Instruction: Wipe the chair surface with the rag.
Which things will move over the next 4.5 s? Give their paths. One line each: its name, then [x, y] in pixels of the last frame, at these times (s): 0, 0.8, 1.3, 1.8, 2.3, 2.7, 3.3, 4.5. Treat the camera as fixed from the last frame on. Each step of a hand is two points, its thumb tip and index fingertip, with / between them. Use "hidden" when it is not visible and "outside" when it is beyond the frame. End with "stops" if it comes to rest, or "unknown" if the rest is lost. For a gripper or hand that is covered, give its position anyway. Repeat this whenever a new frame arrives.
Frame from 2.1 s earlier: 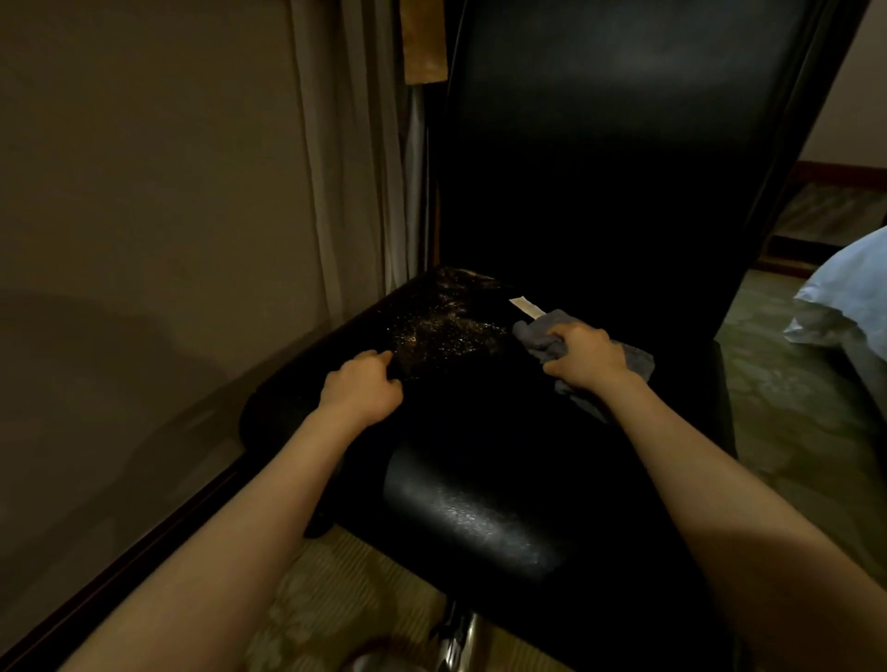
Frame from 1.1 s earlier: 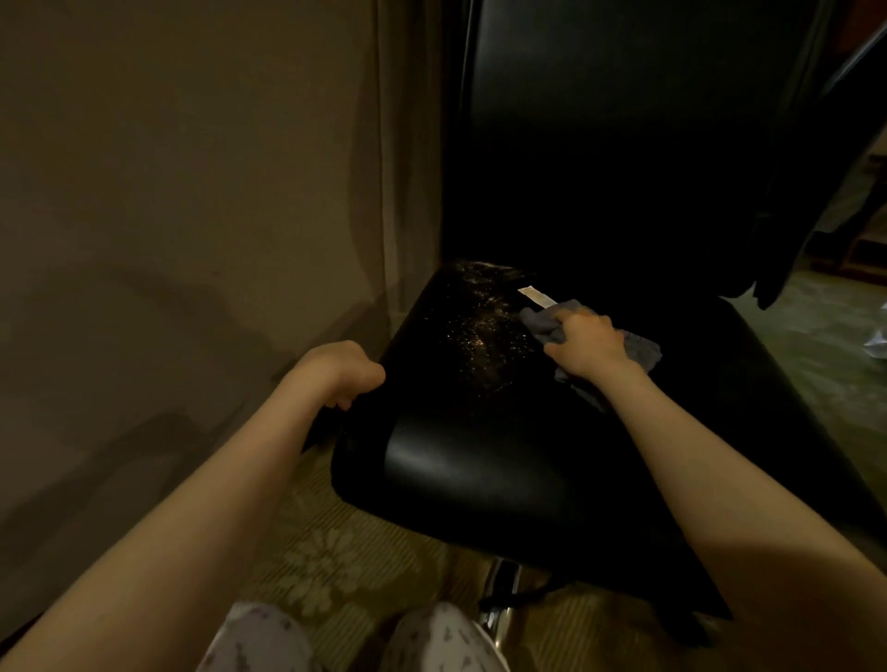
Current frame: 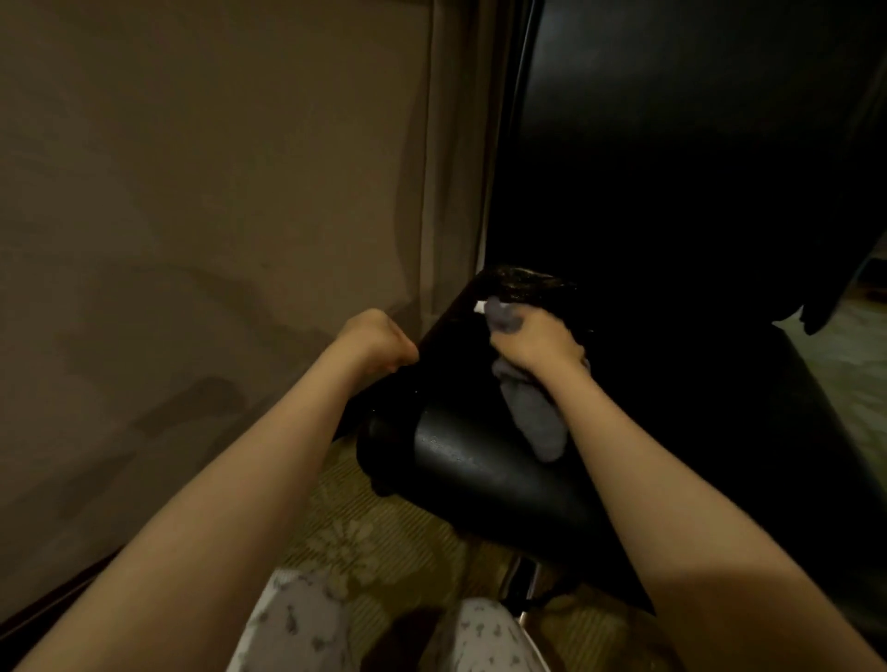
gray cloth rag with white tag: [531, 374] [320, 349] [516, 363] [374, 327] [474, 381] [394, 326] [626, 352] [507, 283]
left hand: [416, 355]/[415, 359] [294, 305]/[304, 311] [394, 338]/[400, 307] [367, 356]/[364, 359] [371, 345]/[386, 332] [363, 304]/[372, 298] [503, 363]/[483, 346] [509, 341]/[503, 334]
right hand: [494, 334]/[502, 319] [329, 305]/[337, 284] [474, 344]/[497, 318] [354, 291]/[362, 277] [440, 341]/[460, 326] [401, 275]/[408, 268] [598, 315]/[619, 313] [486, 256]/[497, 255]

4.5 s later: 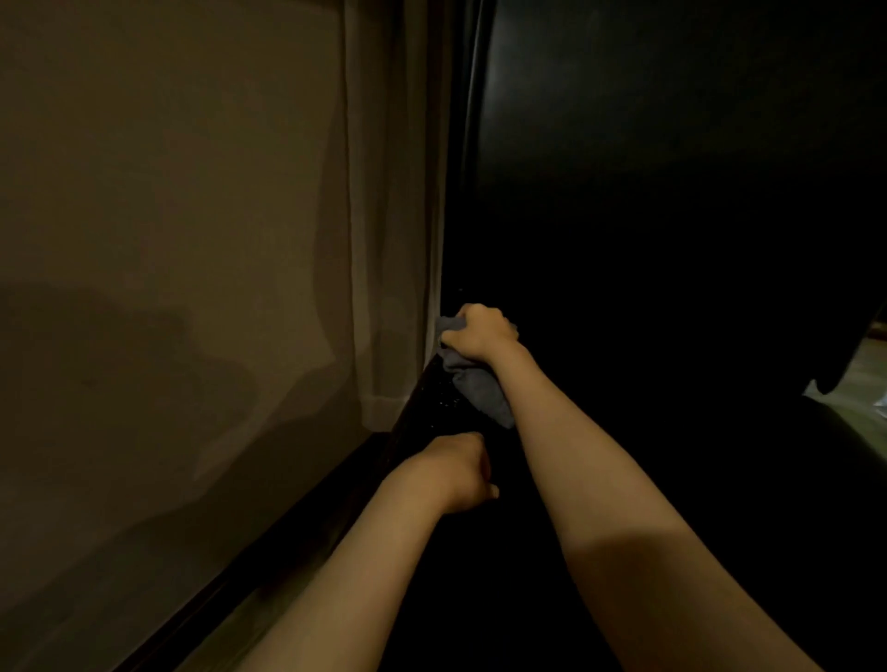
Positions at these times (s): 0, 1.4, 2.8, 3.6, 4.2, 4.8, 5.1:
gray cloth rag with white tag: [474, 369] [458, 397] [680, 469] [404, 594] [458, 553] outside outside
left hand: [496, 478]/[482, 458] [478, 481]/[477, 445] [422, 515]/[432, 509] [312, 443]/[319, 429] [405, 572]/[411, 502] outside [268, 593]/[286, 536]
right hand: [443, 335]/[456, 330] [439, 353]/[424, 343] [650, 427]/[641, 400] [297, 550]/[326, 506] [429, 619]/[440, 483] outside outside/[424, 575]

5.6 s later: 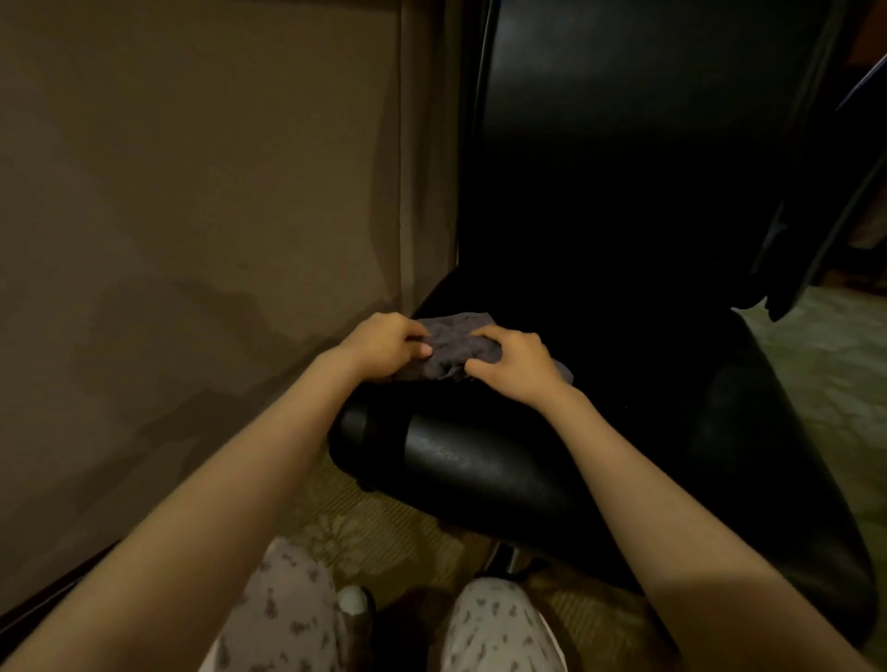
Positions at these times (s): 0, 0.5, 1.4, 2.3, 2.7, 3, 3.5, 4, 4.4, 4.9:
gray cloth rag with white tag: [457, 348] [452, 436] [461, 359] [708, 427] [599, 399] [700, 452] [721, 408] [735, 391] [534, 356] outside
left hand: [427, 349]/[428, 339] [448, 450]/[443, 448] [342, 346]/[327, 338] [445, 355]/[440, 349] [498, 368]/[486, 343] [506, 372]/[491, 343] [578, 377]/[564, 332] [494, 357]/[472, 314] [484, 354]/[461, 323] [552, 366]/[541, 323]
right hand: [463, 361]/[472, 328] [490, 469]/[480, 415] [412, 349]/[424, 337] [682, 409]/[717, 393] [578, 383]/[599, 354] [671, 430]/[690, 404] [696, 369]/[709, 342] [713, 370]/[735, 358] [509, 342]/[516, 326] [864, 409]/[880, 402]

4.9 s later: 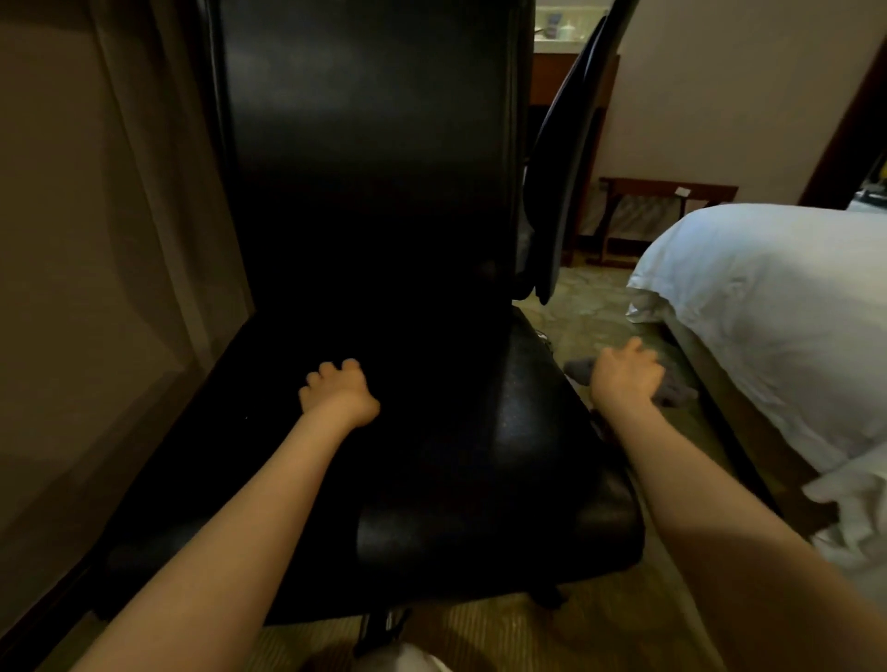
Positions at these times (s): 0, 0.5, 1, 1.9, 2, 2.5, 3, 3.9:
gray cloth rag with white tag: [629, 382] [452, 365] [486, 320] [385, 311] [360, 309] [299, 304] [173, 348] [288, 396]
left hand: [369, 401]/[349, 360] [383, 371]/[363, 345] [370, 378]/[354, 346] [208, 394]/[192, 393] [196, 398]/[192, 404] [198, 394]/[195, 392] [191, 393]/[190, 397] [141, 435]/[146, 445]
right hand: [602, 366]/[610, 357] [414, 346]/[418, 326] [469, 306]/[475, 295] [361, 298]/[364, 299] [332, 296]/[337, 298] [260, 296]/[271, 296] [146, 322]/[154, 319] [262, 375]/[263, 354]

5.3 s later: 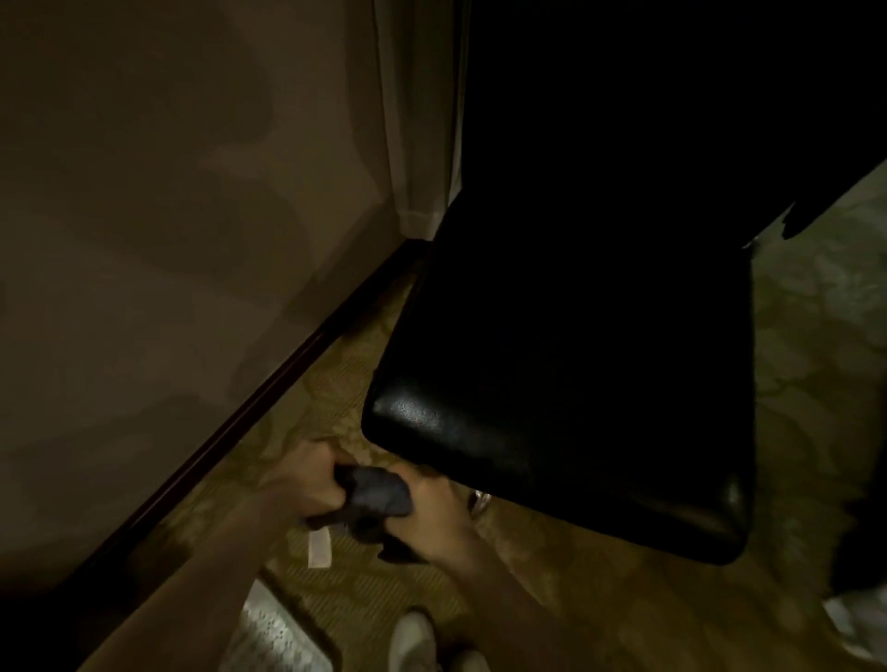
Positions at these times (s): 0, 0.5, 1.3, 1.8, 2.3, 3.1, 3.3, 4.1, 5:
gray cloth rag with white tag: [371, 504] [556, 405] [820, 424] [751, 419] [880, 432] [756, 396] [839, 387] outside outside
right hand: [385, 516]/[383, 470] [588, 407]/[581, 373] [845, 435]/[832, 407] [768, 464]/[753, 451] outside/[880, 380] [800, 403]/[776, 399] [860, 362]/[832, 340] outside outside

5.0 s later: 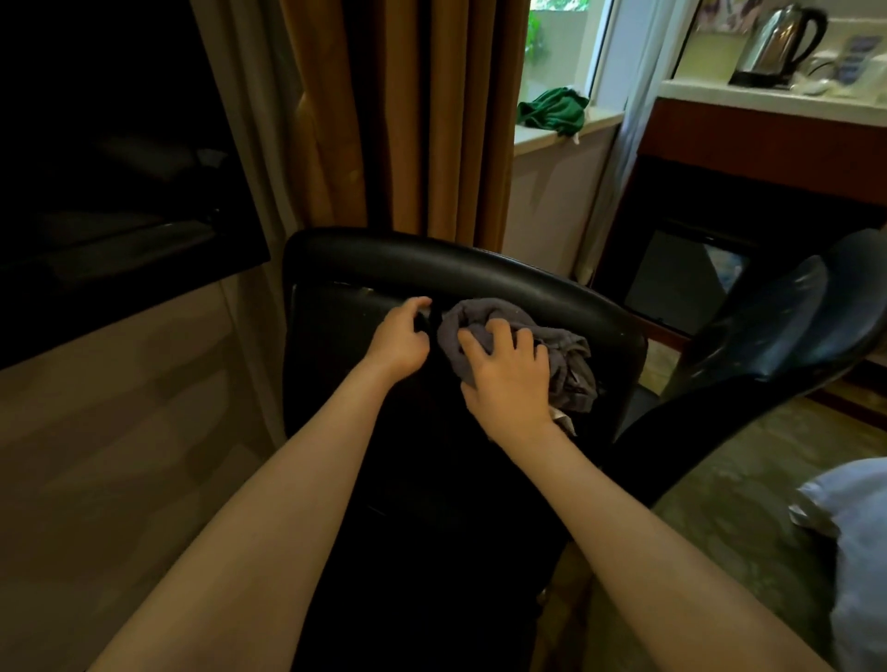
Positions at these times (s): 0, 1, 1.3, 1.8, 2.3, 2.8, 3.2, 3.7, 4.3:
gray cloth rag with white tag: [516, 360] [435, 309] [432, 308] [414, 309] [333, 311] [401, 323] [349, 307] [367, 312] [310, 323]
left hand: [420, 331]/[424, 294] [299, 259]/[338, 230] [298, 245]/[316, 217] [304, 249]/[317, 219] [301, 241]/[325, 216] [305, 243]/[328, 216] [292, 236]/[331, 215] [293, 233]/[335, 214] [298, 239]/[335, 217]
right hand: [473, 406]/[479, 353] [375, 311]/[384, 277] [373, 311]/[381, 276] [362, 301]/[377, 276] [284, 307]/[298, 287] [370, 299]/[394, 279] [303, 294]/[326, 267] [319, 299]/[343, 274] [259, 303]/[287, 284]

